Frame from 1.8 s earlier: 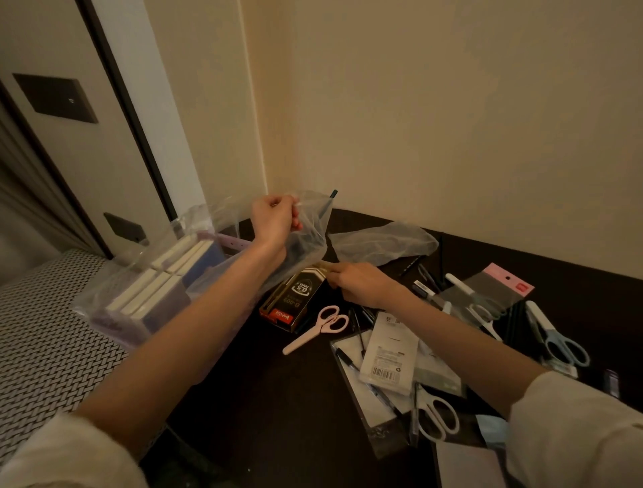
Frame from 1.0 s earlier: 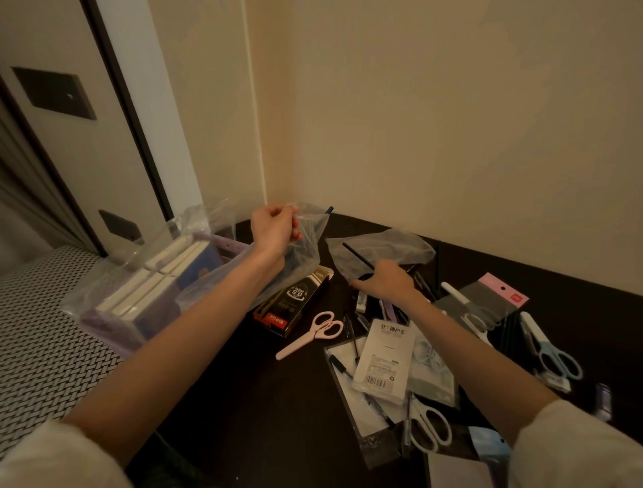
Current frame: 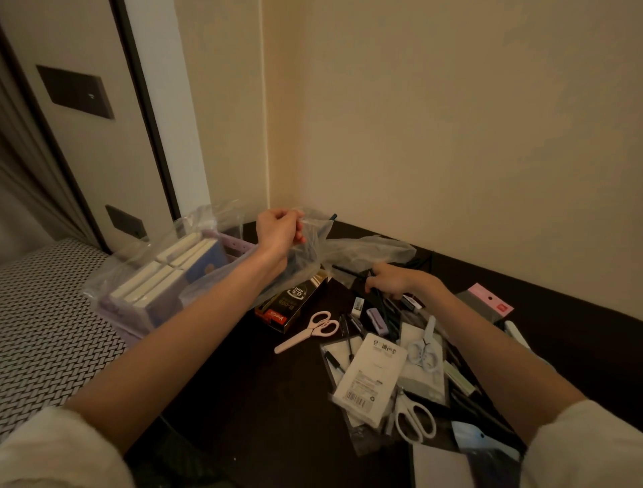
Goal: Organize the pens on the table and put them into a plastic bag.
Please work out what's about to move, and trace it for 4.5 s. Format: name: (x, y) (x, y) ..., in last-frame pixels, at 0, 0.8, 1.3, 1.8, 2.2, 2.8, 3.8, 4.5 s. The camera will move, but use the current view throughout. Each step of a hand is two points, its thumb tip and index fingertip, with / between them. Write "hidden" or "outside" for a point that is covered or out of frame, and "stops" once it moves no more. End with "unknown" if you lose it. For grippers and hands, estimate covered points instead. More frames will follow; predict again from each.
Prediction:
translucent plastic bag of pencils: (281, 270) (258, 281) (255, 288) (256, 294) (306, 299) stops
empty translucent plastic bag: (370, 251) (370, 251) (370, 251) (370, 251) (370, 251) (447, 267) (354, 240) (331, 244)
bunch of dark pencils: (364, 276) (418, 293) (423, 306) (463, 305) (455, 307) (484, 299) (491, 277) (520, 266)
small bunch of dark green pencils: hidden hidden hidden (391, 273) (391, 273) (391, 273) (391, 273) (417, 272)
left hand: (298, 215)/(303, 216) (306, 224)/(312, 224) (315, 239)/(321, 238) (325, 259)/(325, 259) (388, 274)/(391, 233) (421, 278)/(414, 276) (356, 249)/(341, 239) (438, 279)/(403, 256)
right hand: (366, 283)/(370, 287) (408, 297)/(404, 296) (410, 312)/(406, 290) (449, 300)/(446, 277) (443, 306)/(433, 293) (472, 289)/(465, 299) (476, 260)/(483, 276) (509, 248)/(506, 268)

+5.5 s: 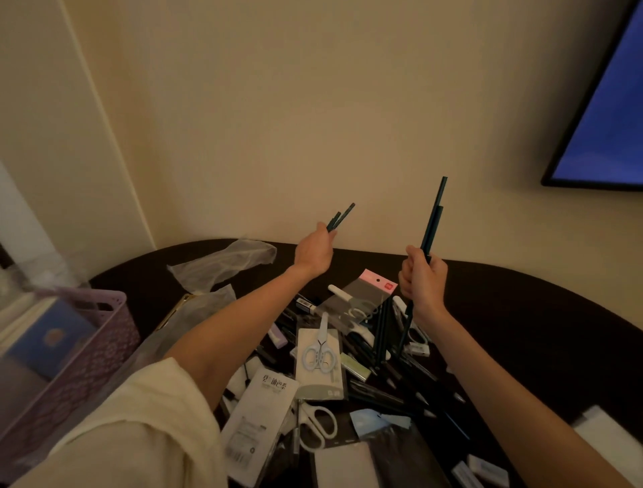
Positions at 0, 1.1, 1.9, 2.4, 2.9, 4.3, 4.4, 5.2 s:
translucent plastic bag of pencils: (181, 332) (181, 332) (181, 332) (181, 332) (181, 332) (157, 386) (158, 382) (139, 383)
bunch of dark pencils: (424, 260) (483, 356) (450, 336) (366, 329) (309, 333) (314, 305) (309, 305) (272, 291)
small bunch of dark green pencils: (323, 236) (386, 305) (365, 300) (327, 300) hidden hidden hidden hidden
left hand: (332, 228)/(326, 238) (416, 292)/(406, 318) (388, 288)/(382, 310) (335, 266)/(334, 299) (241, 236)/(246, 232) (229, 297)/(226, 289) (229, 286)/(225, 278) (218, 253)/(218, 270)
right hand: (408, 248)/(411, 266) (459, 345)/(460, 368) (419, 322)/(416, 341) (334, 346)/(338, 342) (286, 341)/(298, 347) (283, 308)/(296, 317) (281, 312)/(294, 320) (273, 312)/(290, 311)

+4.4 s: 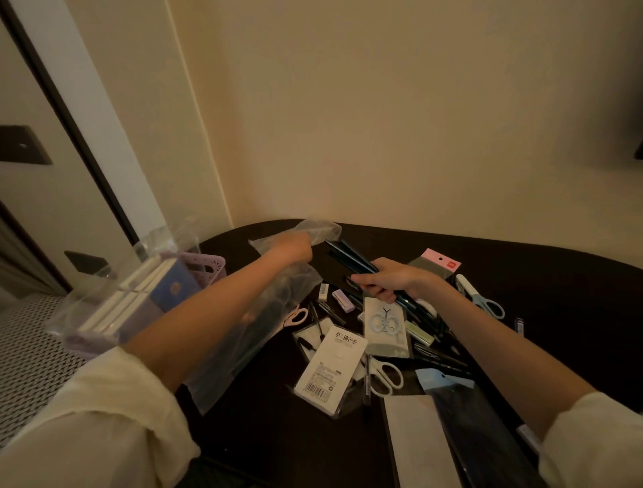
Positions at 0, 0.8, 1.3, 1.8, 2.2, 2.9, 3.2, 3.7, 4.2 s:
translucent plastic bag of pencils: (253, 327) (248, 322) (251, 316) (249, 308) (240, 309) (232, 308) (224, 310) (222, 302) (213, 327)
bunch of dark pencils: (377, 274) (349, 256) (325, 250) (320, 252) (292, 248) (268, 239) (264, 261) hidden hidden
left hand: (305, 255)/(301, 249) (304, 223)/(303, 237) (307, 211)/(308, 229) (296, 202)/(298, 221) (274, 196)/(279, 214) (251, 192)/(262, 207) (252, 189)/(259, 207) (238, 188)/(248, 205) (266, 215)/(257, 227)
right hand: (352, 279)/(363, 286) (350, 274)/(365, 273) (348, 251)/(321, 210) (350, 248)/(329, 211) (309, 216)/(312, 220) (285, 197)/(289, 204) (276, 224)/(273, 224) (278, 204)/(289, 196) (279, 232)/(272, 237)

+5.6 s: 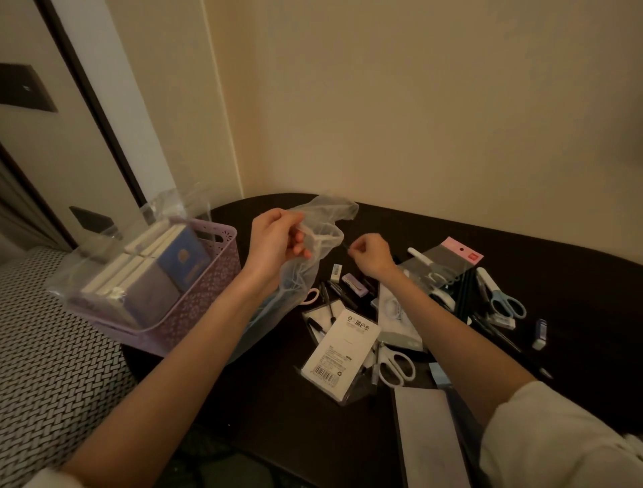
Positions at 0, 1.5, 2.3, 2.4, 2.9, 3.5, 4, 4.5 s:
translucent plastic bag of pencils: (291, 287) (314, 307) (312, 306) (307, 304) (303, 305) (285, 308) (287, 302) (295, 301)
bunch of teal pencils: (465, 294) (465, 287) (468, 228) (460, 219) (422, 204) (345, 230) (349, 242) (350, 236)
left hand: (301, 213)/(304, 222) (343, 237)/(342, 246) (337, 236)/(337, 244) (333, 233)/(333, 241) (332, 231)/(333, 240) (315, 218)/(319, 230) (312, 214)/(315, 223) (319, 214)/(318, 223)
right hand: (352, 250)/(350, 251) (454, 285)/(455, 301) (448, 195)/(465, 233) (463, 181)/(461, 219) (393, 195)/(386, 219) (318, 236)/(316, 237) (342, 197)/(332, 213) (366, 206)/(362, 213)

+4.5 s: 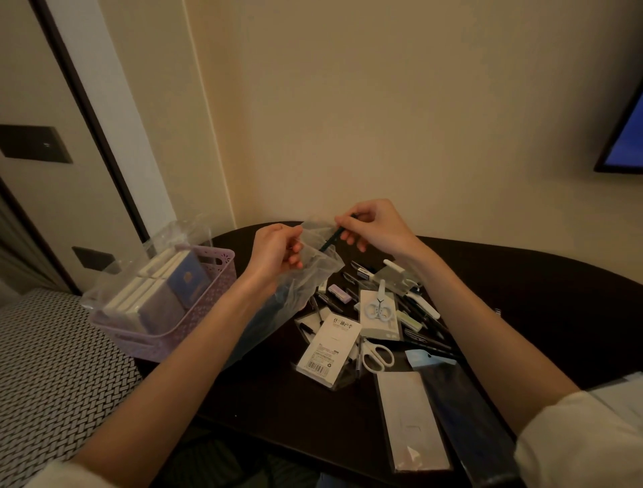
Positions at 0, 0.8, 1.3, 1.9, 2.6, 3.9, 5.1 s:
translucent plastic bag of pencils: (286, 298) (304, 320) (306, 328) (316, 327) (312, 325) (312, 324) (282, 312)
pair of dark teal pencils: hidden (442, 329) (429, 323) (466, 326) (415, 293) (421, 272) (345, 233)
left hand: (302, 228)/(301, 235) (329, 253)/(332, 262) (332, 262)/(335, 269) (341, 261)/(345, 269) (336, 258)/(339, 266) (332, 257)/(334, 265) (291, 230)/(290, 238)
right hand: (338, 220)/(335, 225) (417, 300)/(412, 301) (415, 339)/(414, 340) (467, 340)/(473, 340) (411, 304)/(418, 306) (408, 266)/(403, 273) (323, 241)/(319, 244)

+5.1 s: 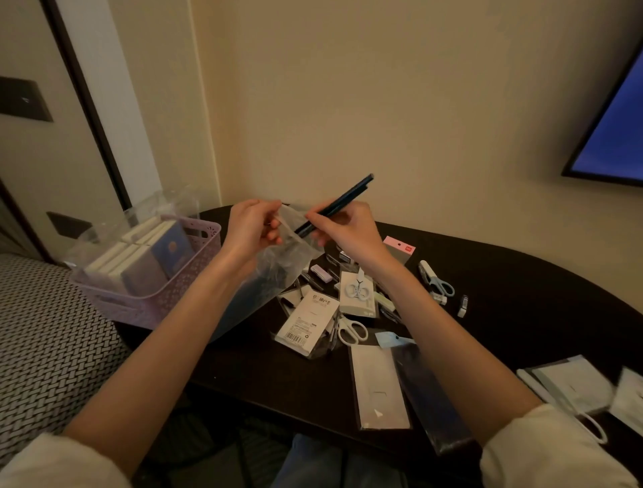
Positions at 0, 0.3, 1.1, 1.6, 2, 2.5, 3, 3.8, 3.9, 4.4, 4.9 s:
translucent plastic bag of pencils: (266, 280) (264, 283) (301, 286) (308, 283) (307, 280) (303, 282) (299, 279) (299, 283) (299, 282) (303, 294) (268, 309)
pair of dark teal pencils: (332, 207) (307, 219) hidden hidden hidden hidden hidden hidden hidden hidden hidden
clear sleeve with pink header: (392, 254) (392, 254) (392, 254) (391, 243) (410, 238) (409, 244) stops
single dark pencil: hidden hidden hidden hidden (395, 289) (386, 280) (386, 209) (339, 245) (334, 250) hidden hidden
left hand: (280, 203)/(279, 210) (277, 207)/(276, 214) (321, 225)/(322, 231) (325, 229)/(326, 236) (323, 227)/(324, 234) (318, 227)/(318, 234) (315, 223)/(316, 230) (316, 223)/(316, 229) (317, 224)/(317, 229) (324, 237)/(325, 244) (344, 258)/(345, 265)
right hand: (310, 215)/(306, 217) (294, 218)/(291, 223) (420, 275)/(417, 267) (380, 273)/(381, 270) (401, 255)/(400, 259) (371, 265)/(374, 265) (369, 211)/(370, 212) (349, 234)/(341, 243) (345, 237)/(337, 247) (334, 262)/(326, 277) (444, 330)/(441, 315)

